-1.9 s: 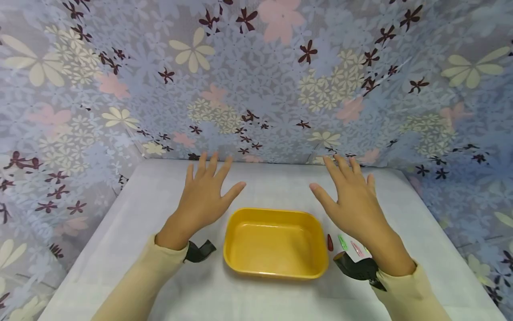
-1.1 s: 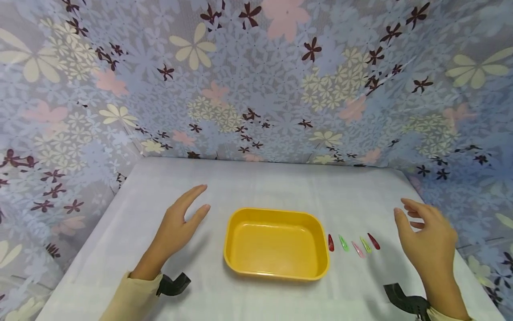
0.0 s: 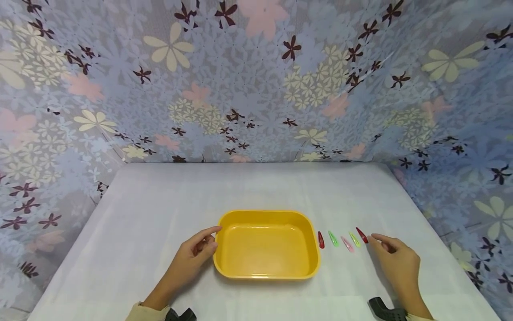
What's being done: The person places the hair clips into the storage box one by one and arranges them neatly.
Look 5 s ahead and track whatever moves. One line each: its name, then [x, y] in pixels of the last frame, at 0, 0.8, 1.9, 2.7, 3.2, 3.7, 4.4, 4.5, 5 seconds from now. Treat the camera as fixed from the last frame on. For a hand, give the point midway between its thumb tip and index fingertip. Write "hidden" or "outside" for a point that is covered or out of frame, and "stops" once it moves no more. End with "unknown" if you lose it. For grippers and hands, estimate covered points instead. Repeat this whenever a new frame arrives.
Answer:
dark red hair clip: [362, 235] [362, 234] [362, 233] [362, 234] [362, 232] [354, 227] [325, 221] [320, 220] [298, 218]
right hand: [376, 235] [369, 239] [369, 237] [370, 237] [371, 235] [362, 230] [334, 225] [329, 225] [307, 222]

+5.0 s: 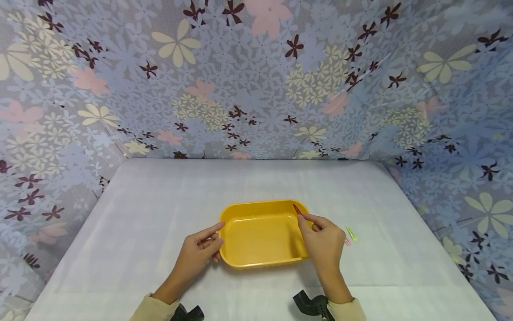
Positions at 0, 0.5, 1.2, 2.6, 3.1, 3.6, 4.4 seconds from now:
dark red hair clip: [298, 211] [285, 212] [281, 223] [280, 231] stops
right hand: [306, 215] [295, 214] [290, 225] [300, 209] [351, 211] [365, 224] [358, 235]

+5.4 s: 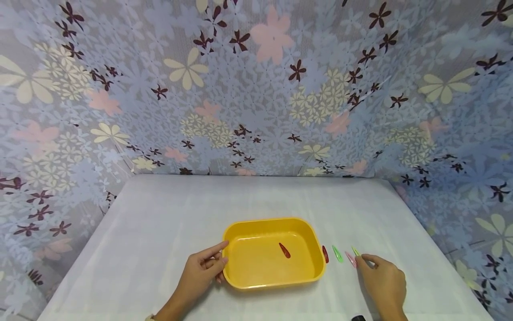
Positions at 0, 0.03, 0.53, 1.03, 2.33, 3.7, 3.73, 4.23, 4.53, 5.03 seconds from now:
yellow-green hair clip: [356, 253] [356, 254] [357, 252] [355, 255] [351, 246] [299, 226] [298, 226] [290, 233] [290, 238] [290, 245]
right hand: [367, 256] [367, 256] [368, 256] [364, 256] [359, 247] [309, 228] [308, 228] [299, 234] [298, 239] [299, 248]

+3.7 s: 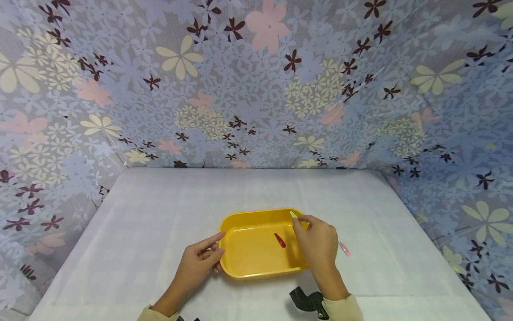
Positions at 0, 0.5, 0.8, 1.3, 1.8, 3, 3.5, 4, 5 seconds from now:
yellow-green hair clip: [293, 216] [286, 223] [286, 228] [285, 234] [286, 237] stops
right hand: [303, 218] [294, 224] [293, 229] [294, 237] [295, 238] [335, 224] [362, 253] [358, 256] [352, 252]

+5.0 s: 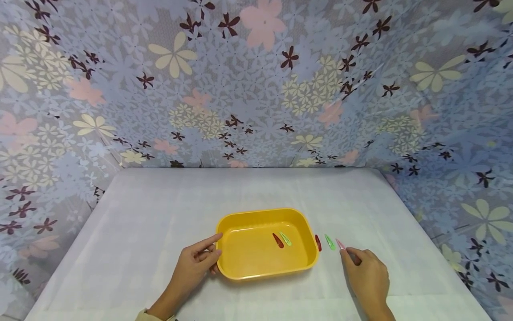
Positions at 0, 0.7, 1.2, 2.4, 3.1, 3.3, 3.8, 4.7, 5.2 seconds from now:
pink hair clip: [341, 245] [341, 246] [342, 245] [326, 234] [279, 232] [274, 231] [270, 233] [269, 241] [269, 242]
right hand: [351, 251] [351, 251] [351, 249] [332, 237] [288, 235] [283, 236] [279, 235] [279, 247] [278, 246]

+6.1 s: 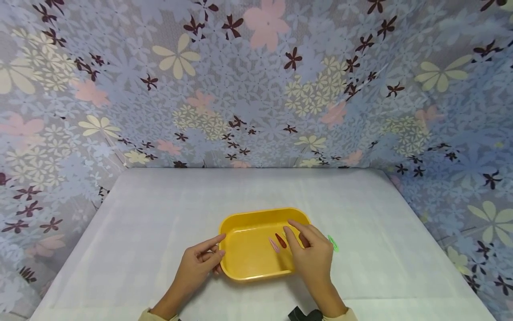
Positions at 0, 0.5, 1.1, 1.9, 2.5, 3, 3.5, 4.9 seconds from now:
green hair clip: [333, 243] [333, 243] [333, 243] [332, 241] [332, 241] [332, 241] [333, 241] [289, 214]
right hand: [294, 224] [355, 235] [345, 245] [341, 247] [341, 246] [343, 247] [344, 245] [299, 219]

